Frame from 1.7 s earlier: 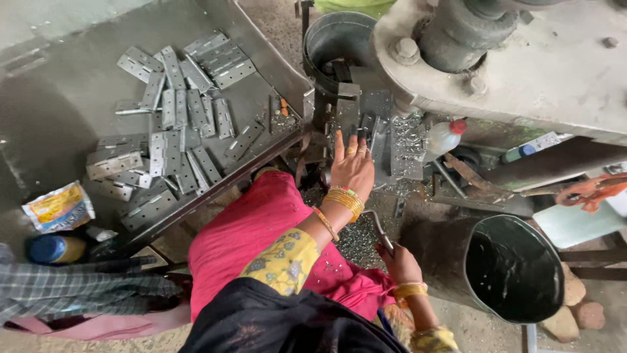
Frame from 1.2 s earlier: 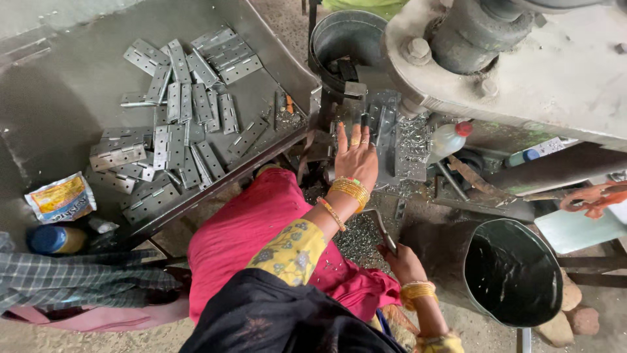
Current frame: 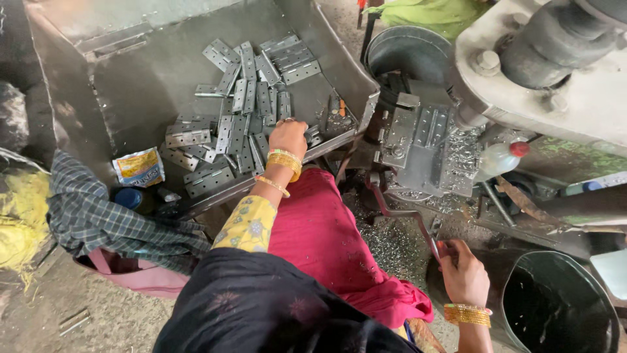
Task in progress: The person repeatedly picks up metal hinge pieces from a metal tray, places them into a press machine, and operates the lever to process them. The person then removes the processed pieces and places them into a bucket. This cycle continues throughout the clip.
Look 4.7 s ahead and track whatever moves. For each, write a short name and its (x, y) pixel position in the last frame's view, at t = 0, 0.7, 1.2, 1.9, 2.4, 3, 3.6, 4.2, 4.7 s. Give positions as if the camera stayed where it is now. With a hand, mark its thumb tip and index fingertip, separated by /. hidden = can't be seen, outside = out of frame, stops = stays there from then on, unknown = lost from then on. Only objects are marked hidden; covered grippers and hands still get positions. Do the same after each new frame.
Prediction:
bent metal lever handle: (425, 233) (415, 229) (416, 230) (416, 239) (414, 239) (432, 241) (420, 222) (413, 235) (412, 243)
steel hinge: (430, 127) (430, 127) (430, 127) (430, 105) hidden hidden hidden hidden hidden
steel hinge: (308, 134) (409, 156) (416, 150) (419, 141) (424, 125) (419, 182) (416, 157) (420, 141) (424, 129)
left hand: (301, 134)/(307, 125) (404, 178)/(400, 174) (405, 178)/(401, 175) (405, 168)/(403, 166) (403, 161)/(404, 153) (408, 192)/(414, 180) (403, 180)/(401, 171) (410, 166)/(407, 156) (412, 161)/(410, 145)
right hand: (441, 250)/(444, 246) (420, 248)/(434, 249) (418, 255)/(423, 256) (415, 261)/(420, 262) (415, 260)/(424, 262) (463, 239)/(465, 235) (428, 244)/(443, 237) (414, 257)/(425, 264) (410, 256)/(420, 264)

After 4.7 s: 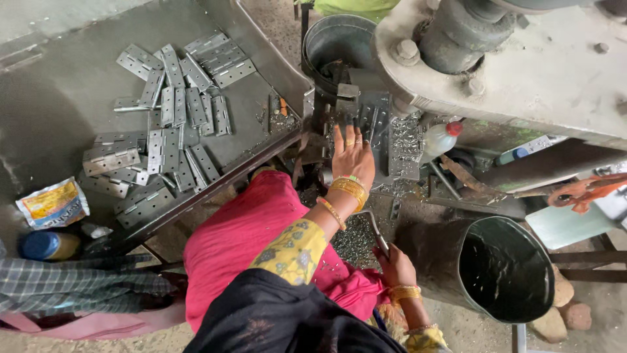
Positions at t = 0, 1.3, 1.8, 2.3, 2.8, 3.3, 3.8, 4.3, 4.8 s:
bent metal lever handle: (377, 233) (377, 237) (383, 233) (410, 209) (384, 215) (384, 229) (385, 221) (380, 236) (380, 226)
steel hinge: (372, 123) (377, 119) (377, 119) (377, 119) (377, 119) (377, 119) (376, 104) (377, 92) (375, 82)
steel hinge: (221, 115) (222, 124) (284, 126) (368, 199) (369, 159) (373, 151) (372, 140) (375, 128) (374, 116)
left hand: (366, 154)/(363, 139) (251, 133)/(248, 123) (275, 142)/(267, 120) (354, 190)/(356, 185) (364, 182)/(361, 176) (366, 171)/(362, 163) (365, 165)/(365, 155) (370, 149)/(368, 139) (370, 145)/(369, 137)
right hand: (376, 247)/(386, 253) (380, 257)/(388, 261) (384, 255)/(402, 245) (372, 207)/(368, 192) (390, 234)/(399, 223) (390, 248)/(400, 246) (386, 247)/(400, 250) (381, 245)/(392, 246) (379, 246)/(393, 251)

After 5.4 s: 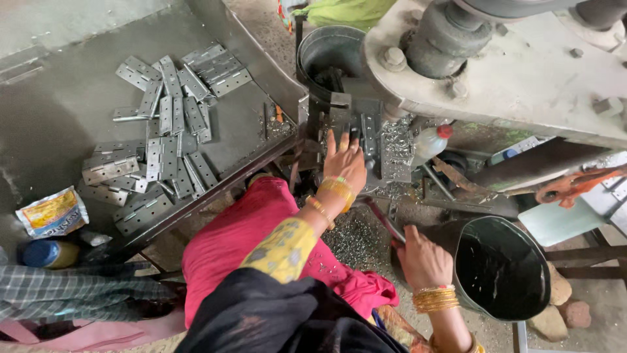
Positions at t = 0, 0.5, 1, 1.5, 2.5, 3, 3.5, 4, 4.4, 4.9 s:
bent metal lever handle: (384, 220) (391, 220) (382, 216) (377, 229) (379, 231) (385, 234) (381, 232) (384, 213) (411, 214) (411, 214)
steel hinge: (364, 135) (370, 145) (362, 139) (362, 143) (369, 126) stops
steel hinge: (194, 116) (194, 116) (194, 116) (194, 116) (194, 116) (194, 116) (188, 104) (240, 126) (326, 205) (385, 181)
steel hinge: (205, 125) (205, 125) (205, 125) (205, 125) (205, 125) (205, 125) (204, 112) (242, 141) (237, 157) (237, 157)
left hand: (360, 165)/(356, 150) (384, 170)/(382, 164) (359, 160)/(356, 158) (358, 168)/(355, 162) (360, 159)/(359, 152) (335, 146)/(330, 136) (218, 129)/(212, 116) (244, 139)/(239, 129) (320, 201)/(328, 190) (367, 174)/(363, 178)
right hand: (398, 245)/(408, 236) (396, 235)/(407, 227) (390, 237)/(405, 238) (379, 244)/(387, 245) (379, 253)/(388, 256) (384, 254)/(391, 256) (383, 253)/(389, 253) (386, 228)/(401, 214) (335, 229)/(342, 201) (378, 195)/(377, 181)

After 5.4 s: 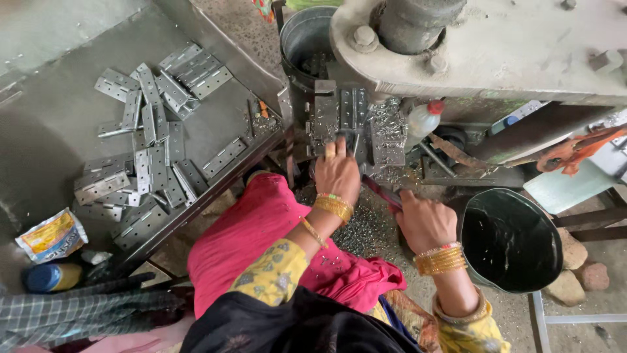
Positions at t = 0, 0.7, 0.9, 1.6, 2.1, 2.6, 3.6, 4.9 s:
bent metal lever handle: (382, 193) (384, 212) (376, 221) (379, 225) (382, 219) (390, 221) (382, 211) (379, 227)
steel hinge: (353, 108) (359, 97) (356, 93) (346, 71) hidden hidden hidden hidden
steel hinge: (352, 145) (356, 131) (353, 127) (358, 119) (359, 108) (365, 134) (356, 140) (354, 117)
left hand: (350, 163)/(350, 156) (355, 162)/(353, 156) (354, 151)/(353, 142) (351, 143)/(351, 133) (353, 139)/(353, 130) (380, 150)/(376, 142) (350, 161)/(349, 154) (354, 142)/(353, 139)
right hand: (396, 212)/(405, 201) (387, 241)/(401, 245) (380, 236)/(389, 236) (378, 238)/(384, 239) (383, 239)/(396, 241) (405, 214)/(413, 207) (387, 232)/(397, 235) (382, 238)/(394, 244)

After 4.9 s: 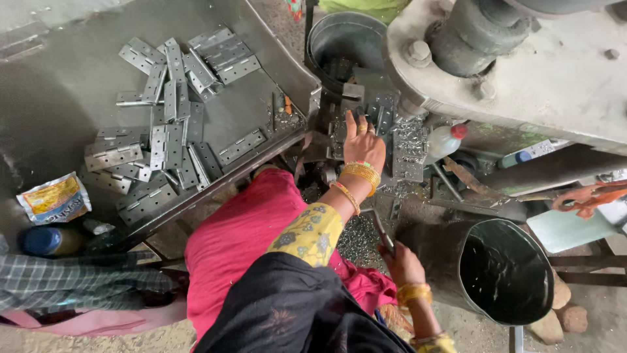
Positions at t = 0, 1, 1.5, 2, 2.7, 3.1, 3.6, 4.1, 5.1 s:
bent metal lever handle: (381, 231) (382, 226) (388, 222) (385, 220) (388, 219) (425, 216) stops
steel hinge: (242, 147) (242, 147) (242, 147) (246, 119) (244, 123) (342, 186) (370, 202) (388, 195) (410, 214)
left hand: (374, 143)/(371, 139) (377, 135)/(376, 126) (240, 135)/(240, 128) (250, 118)/(251, 120) (233, 124)/(234, 119) (340, 191)/(341, 167) (351, 189)/(353, 183) (365, 186)/(367, 185) (391, 203)/(390, 186)
right hand: (382, 243)/(393, 250) (378, 239)/(390, 244) (388, 241)/(391, 240) (390, 241)/(397, 242) (396, 244)/(406, 241) (342, 213)/(360, 176) (377, 206)/(373, 185) (386, 205)/(379, 182) (384, 218)/(389, 182)

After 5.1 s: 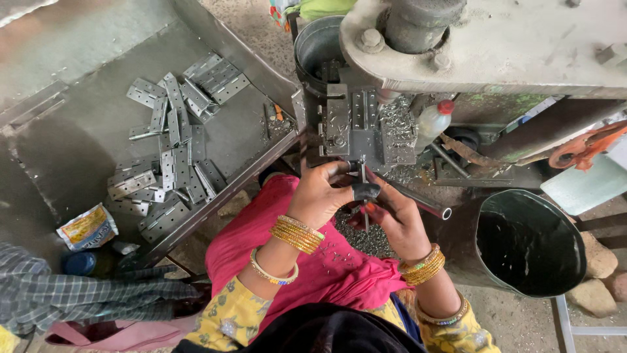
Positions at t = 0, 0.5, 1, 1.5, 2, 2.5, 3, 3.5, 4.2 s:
steel hinge: (363, 188) (363, 188) (363, 188) (530, 161) (528, 104) (538, 105) (367, 193) (338, 181) (325, 172)
left hand: (366, 188)/(366, 174) (367, 190)/(364, 177) (366, 189)/(365, 174) (372, 200)/(373, 188) (368, 214)/(373, 199) (365, 208)/(372, 196) (375, 179)/(371, 151) (355, 179)/(343, 152) (336, 175)/(336, 149)
right hand: (369, 205)/(368, 171) (375, 206)/(369, 173) (376, 209)/(371, 175) (483, 151)/(510, 122) (535, 122)/(490, 126) (532, 121)/(490, 128) (382, 208)/(375, 188) (357, 229)/(354, 194) (348, 227)/(350, 190)

